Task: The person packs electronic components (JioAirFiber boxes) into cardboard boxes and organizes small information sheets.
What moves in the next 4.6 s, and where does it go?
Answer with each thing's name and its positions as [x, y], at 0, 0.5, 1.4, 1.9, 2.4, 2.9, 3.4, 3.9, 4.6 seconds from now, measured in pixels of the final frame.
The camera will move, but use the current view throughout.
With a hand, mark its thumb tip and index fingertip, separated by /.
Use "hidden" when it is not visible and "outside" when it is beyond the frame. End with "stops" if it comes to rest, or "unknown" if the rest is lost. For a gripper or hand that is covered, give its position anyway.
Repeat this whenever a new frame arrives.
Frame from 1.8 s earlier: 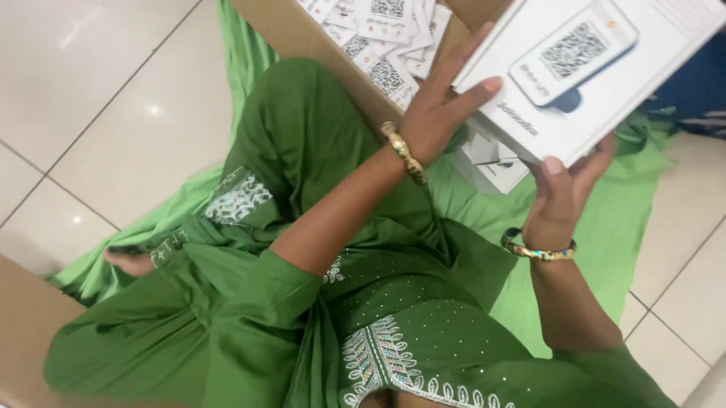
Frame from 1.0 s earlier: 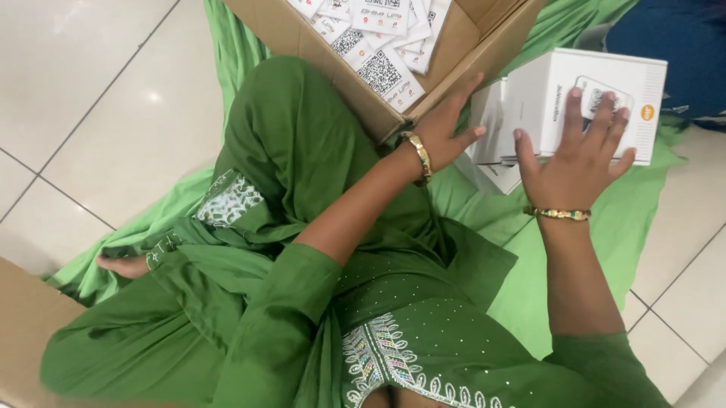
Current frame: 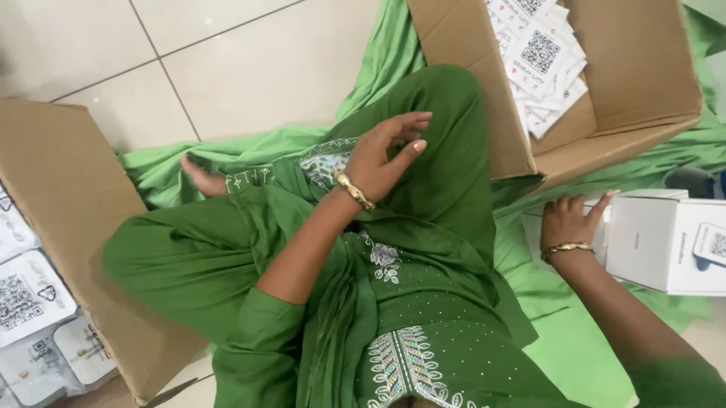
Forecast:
white JioVoiceBox retail box: hidden hidden hidden hidden hidden hidden hidden [281, 64] [250, 78]
white QR code sheet: [541, 54] [541, 54] [536, 47] [513, 38] [491, 46] [491, 46] hidden hidden hidden
left hand: [421, 147]/[426, 116] [306, 142]/[301, 113] [294, 126]/[290, 107] [504, 127]/[488, 114] [498, 126]/[484, 111] [494, 135]/[490, 107] [300, 128]/[288, 104] [252, 125]/[223, 114] [254, 126]/[239, 121]
right hand: [550, 224]/[556, 205] [512, 97]/[533, 86] [540, 78]/[566, 70] [510, 76]/[531, 62] [509, 97]/[542, 54] [483, 113]/[487, 109] [368, 38]/[376, 11] [315, 65]/[298, 2] [262, 110]/[288, 82]

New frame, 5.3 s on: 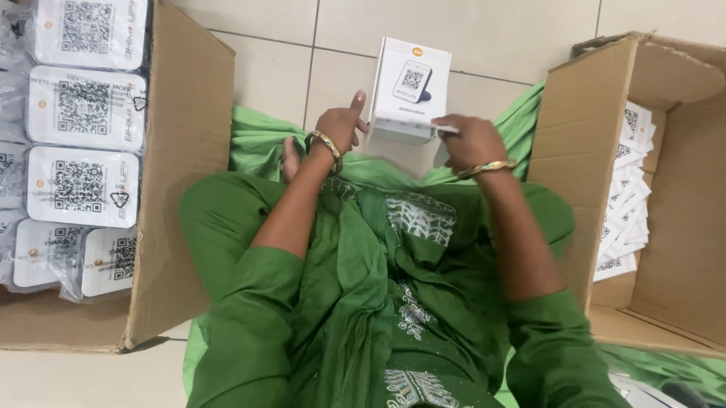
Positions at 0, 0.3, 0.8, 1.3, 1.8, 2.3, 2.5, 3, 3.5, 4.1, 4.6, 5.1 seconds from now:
white JioVoiceBox retail box: [410, 91] [407, 101] [403, 112] [403, 112] [403, 112] [402, 110] [404, 116] [404, 117] [409, 105] [375, 122] stops
white QR code sheet: hidden [406, 97] [407, 112] [518, 101] [649, 149] [649, 149] [649, 149] hidden hidden hidden hidden hidden
plastic-wrapped QR speaker device: hidden hidden hidden [400, 111] [400, 111] [400, 111] [400, 111] [403, 116] [415, 110] [330, 237] [13, 307] [66, 261]
left hand: [365, 96]/[363, 131] [371, 116]/[360, 101] [379, 145]/[370, 110] [495, 132]/[487, 86] [613, 179]/[637, 130] [396, 149]/[390, 98] [385, 161]/[376, 109] [383, 164]/[369, 105] [399, 147]/[367, 78] [335, 208]/[277, 166] [27, 291]/outside [54, 266]/[51, 273]
right hand: [444, 131]/[438, 120] [502, 56]/[526, 29] [413, 137]/[441, 118] [532, 128]/[559, 106] [665, 240]/outside [619, 174]/[642, 157] [484, 134]/[487, 111] [404, 96]/[430, 84] [423, 87]/[441, 67] [335, 176]/[325, 159] outside [95, 216]/[87, 196]

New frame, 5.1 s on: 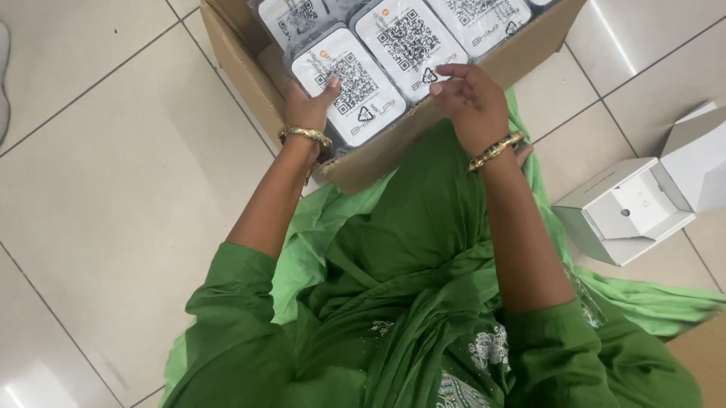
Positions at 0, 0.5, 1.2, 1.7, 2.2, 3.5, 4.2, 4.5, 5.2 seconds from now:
white JioVoiceBox retail box: [622, 211] [622, 211] [622, 211] [584, 218] [585, 222] [609, 230] [626, 213] [620, 225] [596, 218]
left hand: [337, 80]/[317, 79] [348, 85]/[292, 52] [503, 150]/[503, 106] [632, 157]/[600, 140] [605, 197]/[638, 151] [574, 196]/[629, 173] [581, 198]/[614, 169] [603, 223]/[565, 196] [560, 231]/[532, 221]
right hand: [435, 90]/[440, 72] [369, 140]/[376, 93] [603, 222]/[633, 203] [599, 249]/[629, 237] [603, 252]/[647, 237] [698, 262]/[706, 246] [617, 246]/[672, 228] [646, 248]/[680, 239] [586, 258]/[583, 248]

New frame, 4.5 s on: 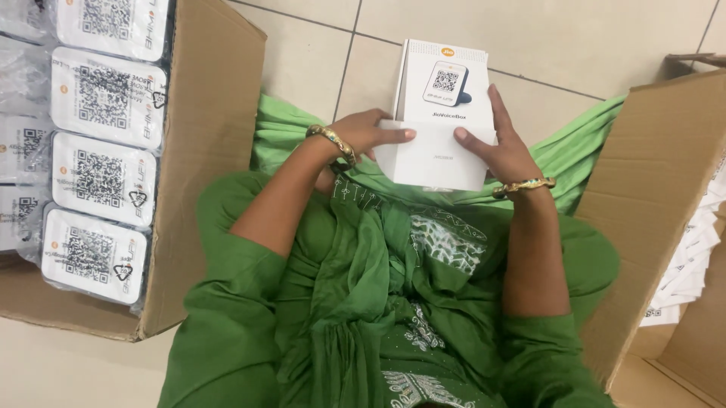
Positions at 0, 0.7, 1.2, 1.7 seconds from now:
left hand: [411, 138]/[384, 124] [408, 155]/[393, 155] [406, 166]/[392, 165] [400, 163]/[380, 128]
right hand: [456, 134]/[491, 88] [442, 164]/[446, 146] [446, 176]/[456, 131] [440, 174]/[458, 125]

